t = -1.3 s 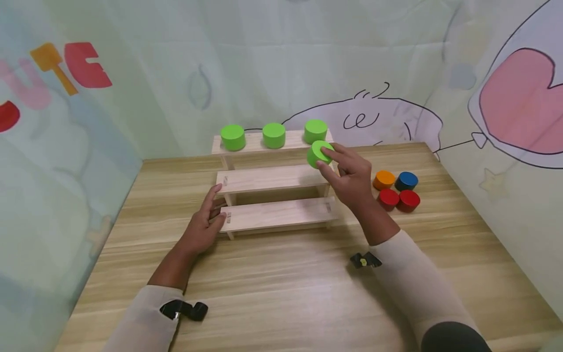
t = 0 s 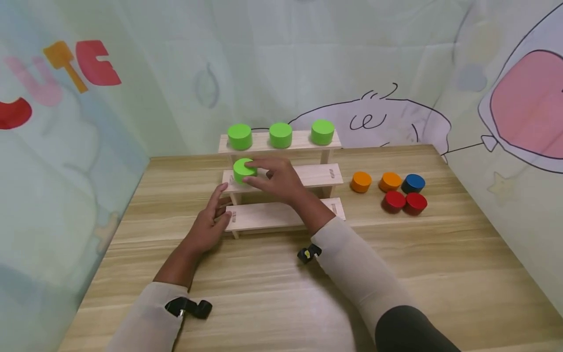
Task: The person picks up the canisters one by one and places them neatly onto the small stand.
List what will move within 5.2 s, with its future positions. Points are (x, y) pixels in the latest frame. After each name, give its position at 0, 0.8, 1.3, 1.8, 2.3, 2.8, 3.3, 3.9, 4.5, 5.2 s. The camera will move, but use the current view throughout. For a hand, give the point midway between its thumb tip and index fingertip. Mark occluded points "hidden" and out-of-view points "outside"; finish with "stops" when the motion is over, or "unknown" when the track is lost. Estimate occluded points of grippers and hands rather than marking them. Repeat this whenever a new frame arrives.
right hand: (235, 174) (232, 176) (234, 173) (252, 177) (290, 183) (326, 187) (354, 189) (380, 187) (377, 196) (377, 200)

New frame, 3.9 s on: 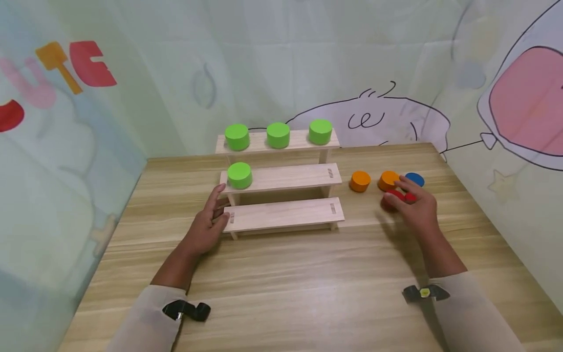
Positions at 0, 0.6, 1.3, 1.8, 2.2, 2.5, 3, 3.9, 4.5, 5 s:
red round canister: (391, 199) (393, 200) (394, 199) (391, 198) (389, 191) (381, 186) (357, 173) (298, 162) (281, 169) (280, 170)
right hand: (379, 186) (376, 195) (376, 199) (373, 197) (371, 191) (363, 186) (342, 172) (282, 163) (266, 170) (265, 171)

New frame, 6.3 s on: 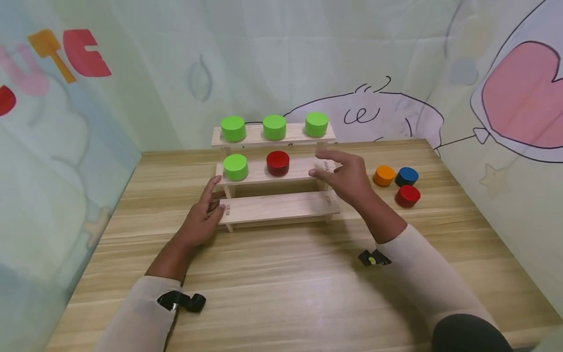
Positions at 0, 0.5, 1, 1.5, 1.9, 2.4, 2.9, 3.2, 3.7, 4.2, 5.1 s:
red round canister: (408, 197) (408, 197) (408, 197) (408, 197) (408, 197) (407, 196) (408, 196) (408, 196) (409, 190) (407, 174) (365, 144)
right hand: (302, 163) (337, 166) (363, 170) (375, 176) (384, 184) (390, 191) (392, 194) (393, 194) (395, 185) (394, 169) (349, 143)

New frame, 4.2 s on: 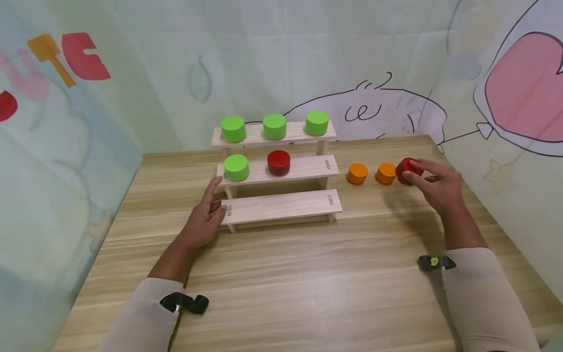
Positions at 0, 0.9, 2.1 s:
red round canister: (409, 171) (366, 141) (318, 159)
right hand: (396, 166) (350, 140) (302, 158)

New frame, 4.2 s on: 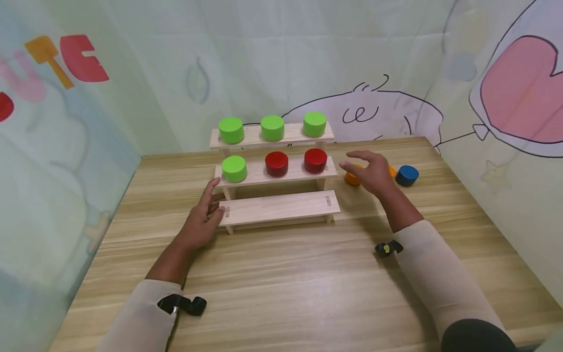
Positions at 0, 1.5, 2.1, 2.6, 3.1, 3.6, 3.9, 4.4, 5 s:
orange round canister: (354, 175) (355, 175) (354, 174) (356, 160) (358, 147) (353, 143) (344, 143) (314, 150) (277, 162)
right hand: (332, 159) (338, 174) (337, 173) (340, 158) (343, 145) (337, 142) (329, 144) (301, 153) (263, 168)

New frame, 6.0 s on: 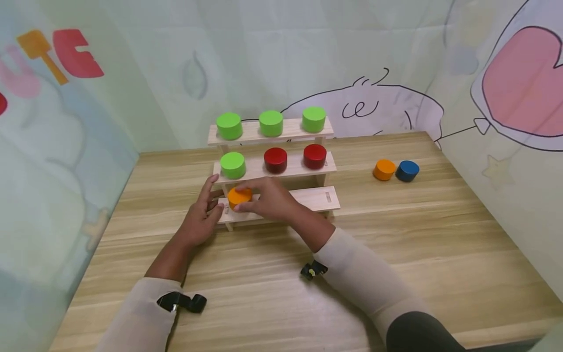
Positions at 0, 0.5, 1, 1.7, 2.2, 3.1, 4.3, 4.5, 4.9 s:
right hand: (225, 200) (222, 204) (222, 205) (231, 202) (249, 200) (280, 198) (341, 175) (348, 162) (363, 157)

